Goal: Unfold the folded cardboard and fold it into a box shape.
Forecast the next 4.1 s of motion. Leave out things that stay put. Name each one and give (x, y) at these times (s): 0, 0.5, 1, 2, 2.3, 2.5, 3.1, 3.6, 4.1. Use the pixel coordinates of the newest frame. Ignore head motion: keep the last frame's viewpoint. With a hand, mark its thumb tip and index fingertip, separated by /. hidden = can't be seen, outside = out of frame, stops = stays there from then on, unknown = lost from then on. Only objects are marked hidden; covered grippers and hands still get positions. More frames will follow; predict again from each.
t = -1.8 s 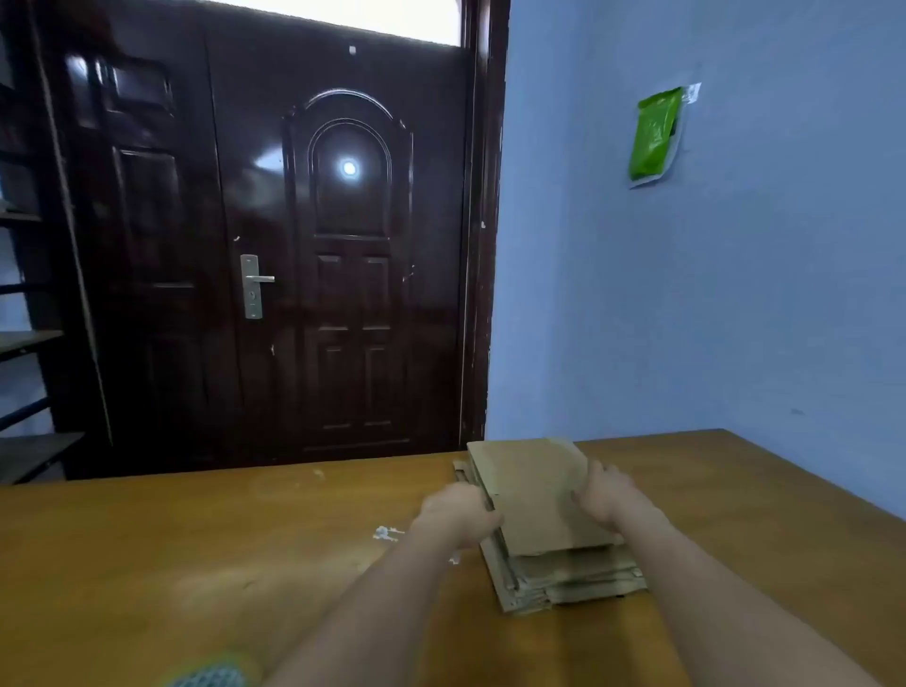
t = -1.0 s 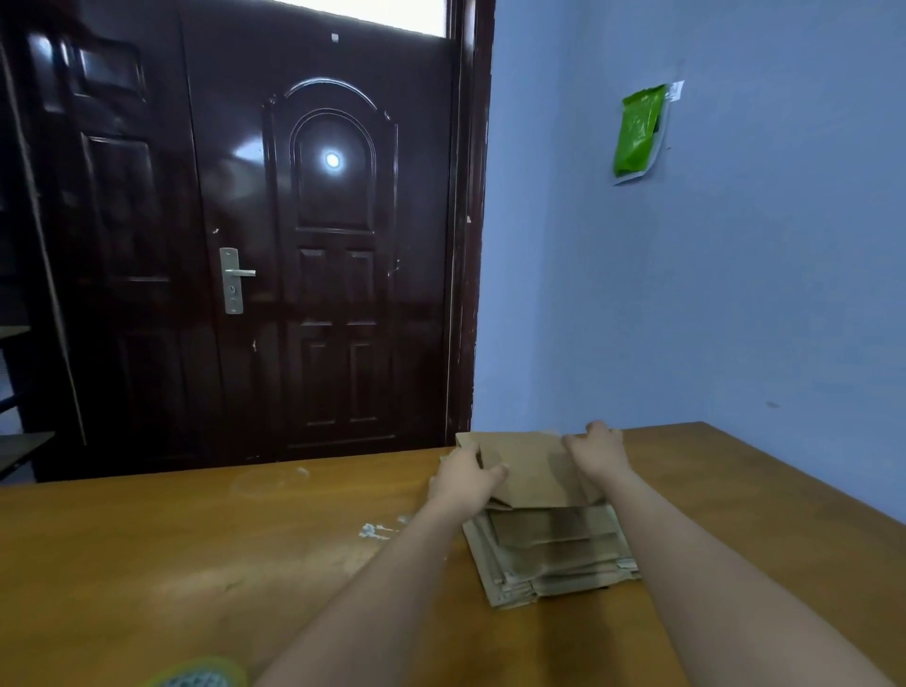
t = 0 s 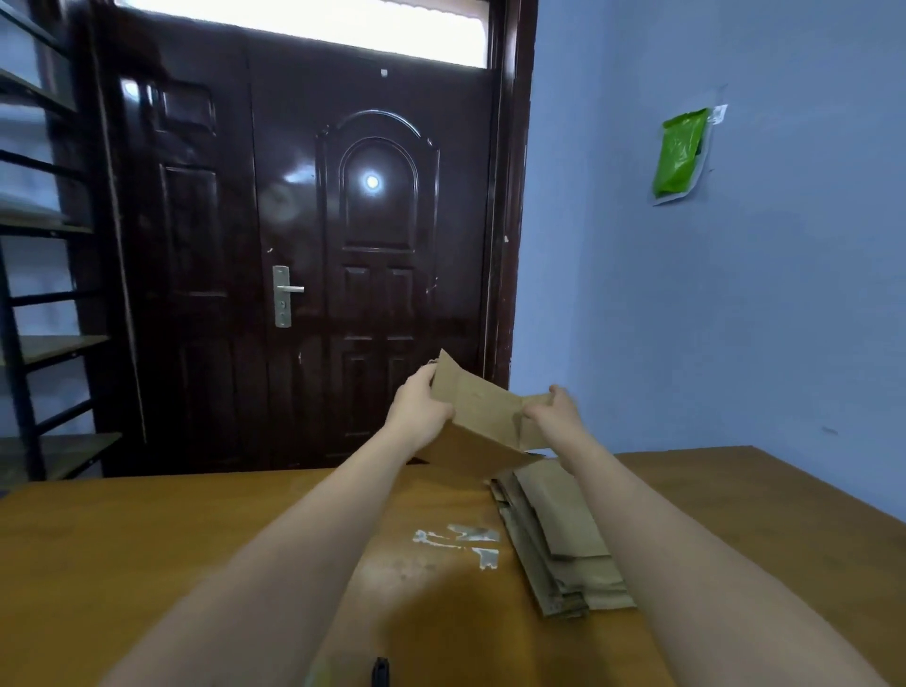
brown cardboard box: (478, 419) (364, 421) (348, 484) (332, 465) (334, 469) (333, 473) stops
left hand: (446, 410)/(447, 368) (382, 397)/(386, 370) (256, 415)/(255, 401) (289, 435)/(292, 422) (279, 424)/(288, 442) (275, 433)/(292, 431) (302, 444)/(304, 397) (289, 441)/(324, 433) (326, 464)/(326, 436)
right hand: (523, 409)/(547, 385) (363, 451)/(411, 372) (347, 504)/(387, 449) (353, 461)/(382, 422) (358, 457)/(378, 410) (357, 455)/(370, 408) (359, 459)/(362, 419) (368, 444)/(378, 419) (365, 433)/(382, 416)

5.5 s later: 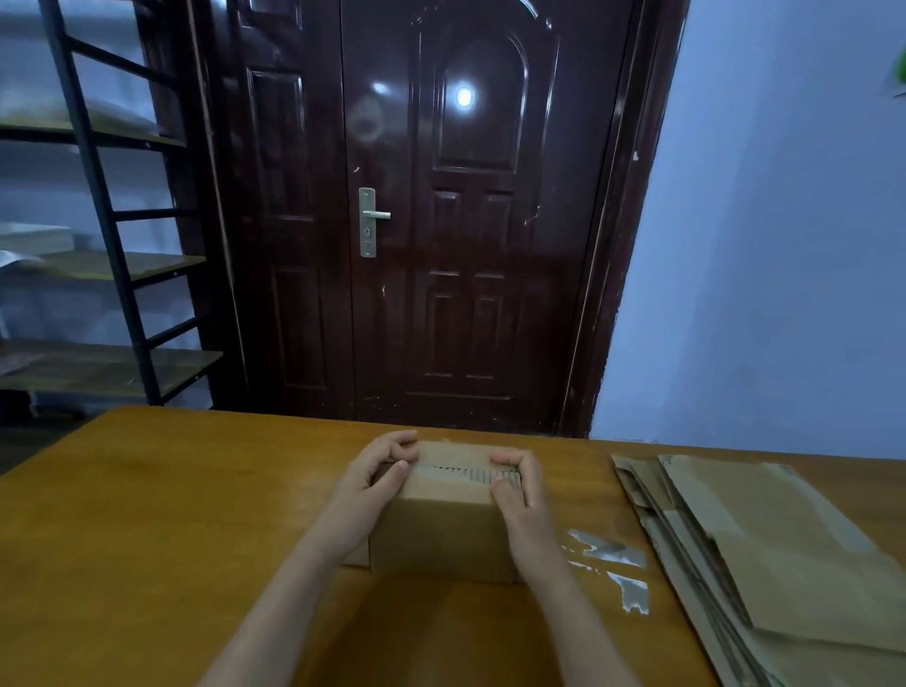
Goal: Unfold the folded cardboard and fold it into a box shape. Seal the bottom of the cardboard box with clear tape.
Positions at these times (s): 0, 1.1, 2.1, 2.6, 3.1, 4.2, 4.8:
brown cardboard box: (447, 510) (457, 532) stops
yellowish roll of clear tape: hidden outside outside outside outside outside (495, 571)
left hand: (409, 458)/(422, 468) (421, 479)/(410, 445) (361, 672)/(398, 643) (394, 665)/(422, 630) outside/(446, 653) (394, 547)/(405, 600) (401, 471)/(414, 474)
right hand: (490, 473)/(486, 460) (529, 456)/(529, 424) outside/(393, 647) (449, 628)/(430, 650) (467, 575)/(460, 642) outside/(425, 668) (455, 586)/(465, 579)

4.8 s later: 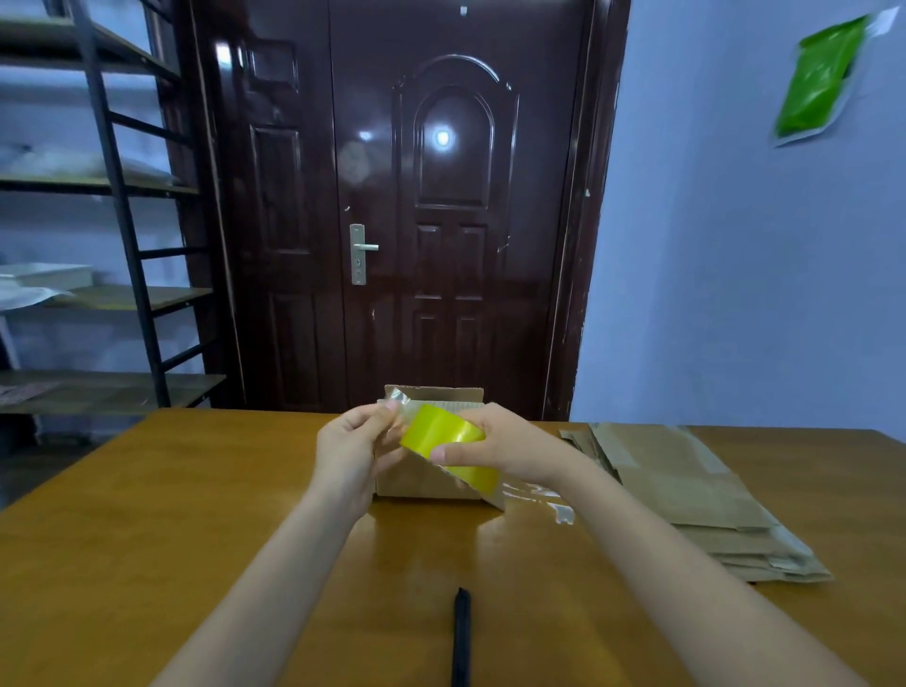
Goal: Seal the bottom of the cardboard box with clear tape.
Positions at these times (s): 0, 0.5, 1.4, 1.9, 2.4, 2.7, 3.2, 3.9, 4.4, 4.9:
brown cardboard box: (429, 462) (429, 462) (429, 462) (431, 438) (430, 444) stops
yellowish roll of clear tape: (450, 448) (513, 421) (557, 403) (554, 400) (557, 400) (561, 408) (536, 425) (531, 446) (517, 467) (517, 466)
left hand: (396, 405)/(404, 409) (380, 317)/(391, 323) (350, 366)/(360, 366) (368, 376)/(380, 381) (379, 388)/(388, 402) (385, 391)/(390, 407) (353, 389)/(360, 397) (351, 392)/(359, 401) (356, 402)/(365, 409) (359, 408)/(367, 409)
right hand: (427, 449)/(432, 445) (470, 385)/(501, 412) (511, 356)/(558, 367) (518, 353)/(556, 369) (525, 354)/(559, 370) (527, 363)/(563, 377) (500, 382)/(535, 395) (500, 403)/(526, 423) (490, 423)/(512, 442) (489, 423)/(509, 442)

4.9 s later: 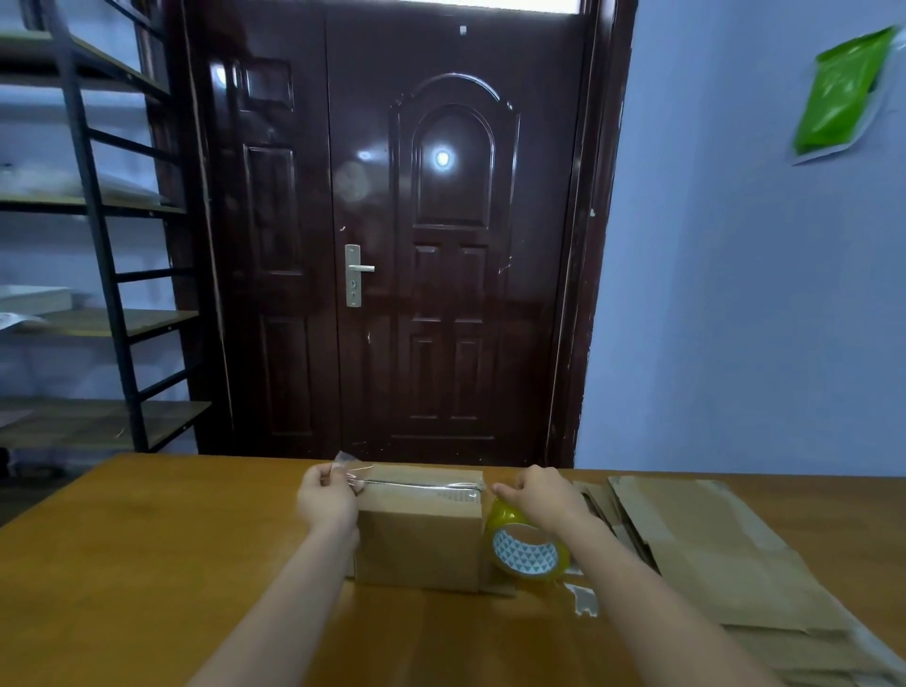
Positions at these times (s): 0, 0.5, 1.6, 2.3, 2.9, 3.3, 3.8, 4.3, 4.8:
brown cardboard box: (419, 528) (419, 527) (418, 526) (421, 528) (427, 531) (405, 541) (399, 543) stops
yellowish roll of clear tape: (527, 540) (528, 539) (524, 540) (522, 541) (522, 542) (513, 538) (505, 532) stops
black utility knife: hidden hidden hidden hidden hidden outside outside outside (500, 576)
left hand: (336, 467)/(346, 467) (339, 474)/(345, 470) (333, 518)/(346, 517) (400, 469)/(390, 441) (485, 478)/(489, 463) (467, 481)/(479, 485) (464, 482)/(485, 497) stops
right hand: (493, 483)/(517, 508) (495, 482)/(518, 506) (485, 483)/(509, 506) (484, 484)/(510, 508) (487, 484)/(508, 505) (493, 475)/(508, 509) (519, 459)/(519, 471) outside (495, 589)/(495, 587)

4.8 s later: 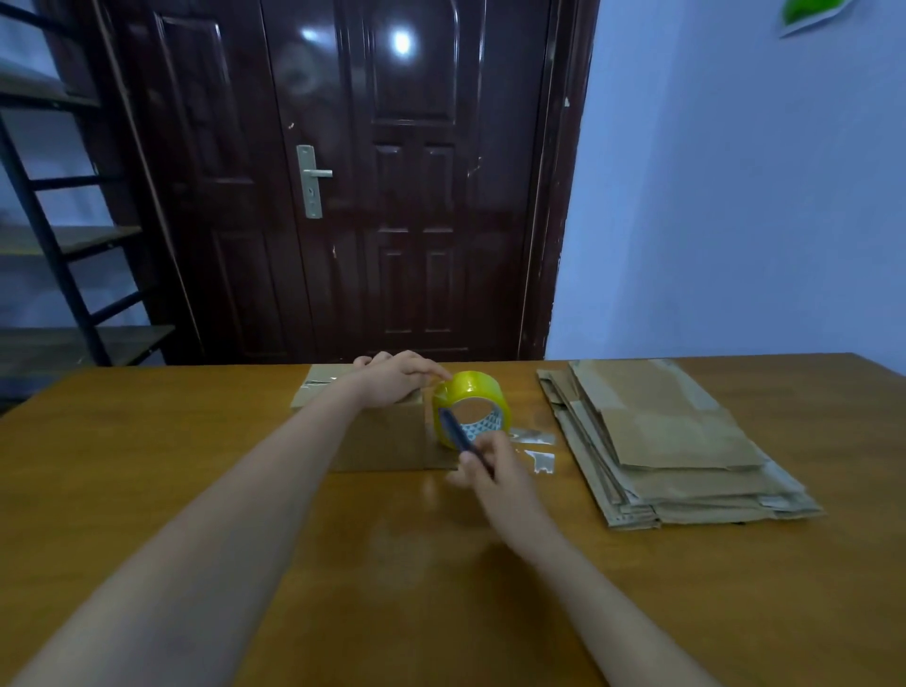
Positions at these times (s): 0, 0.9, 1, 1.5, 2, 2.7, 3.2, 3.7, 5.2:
yellowish roll of clear tape: (471, 409) (471, 409) (471, 409) (471, 409) (471, 409) (473, 412) (486, 416) (477, 422) (477, 489)
black utility knife: (464, 442) (472, 416) (470, 416) (454, 395) (449, 480) (381, 573) stops
left hand: (431, 370)/(454, 382) (420, 369)/(455, 378) (419, 372)/(455, 377) (420, 367)/(455, 377) (424, 362)/(457, 375) (423, 373)/(434, 370) (422, 374)/(434, 369) (420, 371)/(433, 367) (336, 357)/(315, 341)
right hand: (459, 451)/(459, 450) (476, 418)/(474, 424) (473, 414)/(477, 425) (454, 385)/(465, 391) (458, 477)/(469, 487) (461, 379)/(474, 342) (464, 381)/(487, 371) (480, 395)/(481, 401) (387, 360)/(398, 327)

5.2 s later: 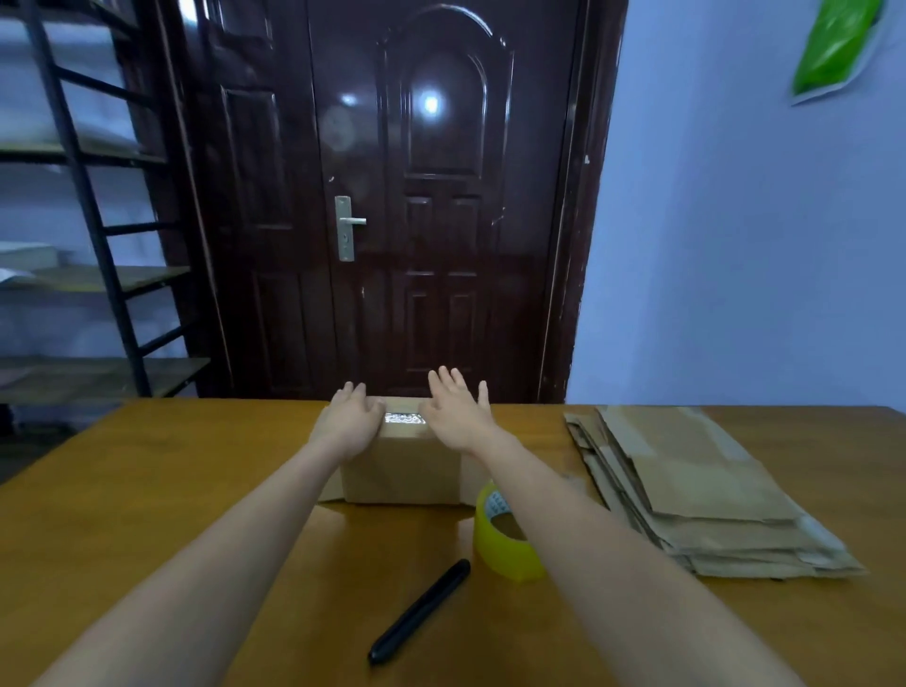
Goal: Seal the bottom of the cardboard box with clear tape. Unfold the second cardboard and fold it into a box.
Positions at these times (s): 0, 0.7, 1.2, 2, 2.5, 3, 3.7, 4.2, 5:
brown cardboard box: (403, 456) (404, 459) (409, 436) (391, 394) (368, 389) (357, 387) stops
flat folded cardboard: (691, 462) (691, 462) (691, 462) (691, 462) (691, 462) (691, 462) (691, 462) (701, 460) (697, 430)
left hand: (378, 396)/(358, 380) (380, 405)/(371, 423) (347, 373)/(360, 406) (347, 422)/(342, 394) (345, 416)/(324, 395) (326, 412)/(301, 392) (465, 408)/(453, 383) (616, 444)/(617, 428) (634, 392)/(633, 377)
right hand: (426, 400)/(435, 369) (448, 381)/(471, 399) (467, 371)/(466, 403) (444, 405)/(437, 387) (403, 409)/(409, 390) (411, 412)/(425, 387) (598, 393)/(594, 380) (790, 457)/(788, 449) (760, 411)/(756, 425)

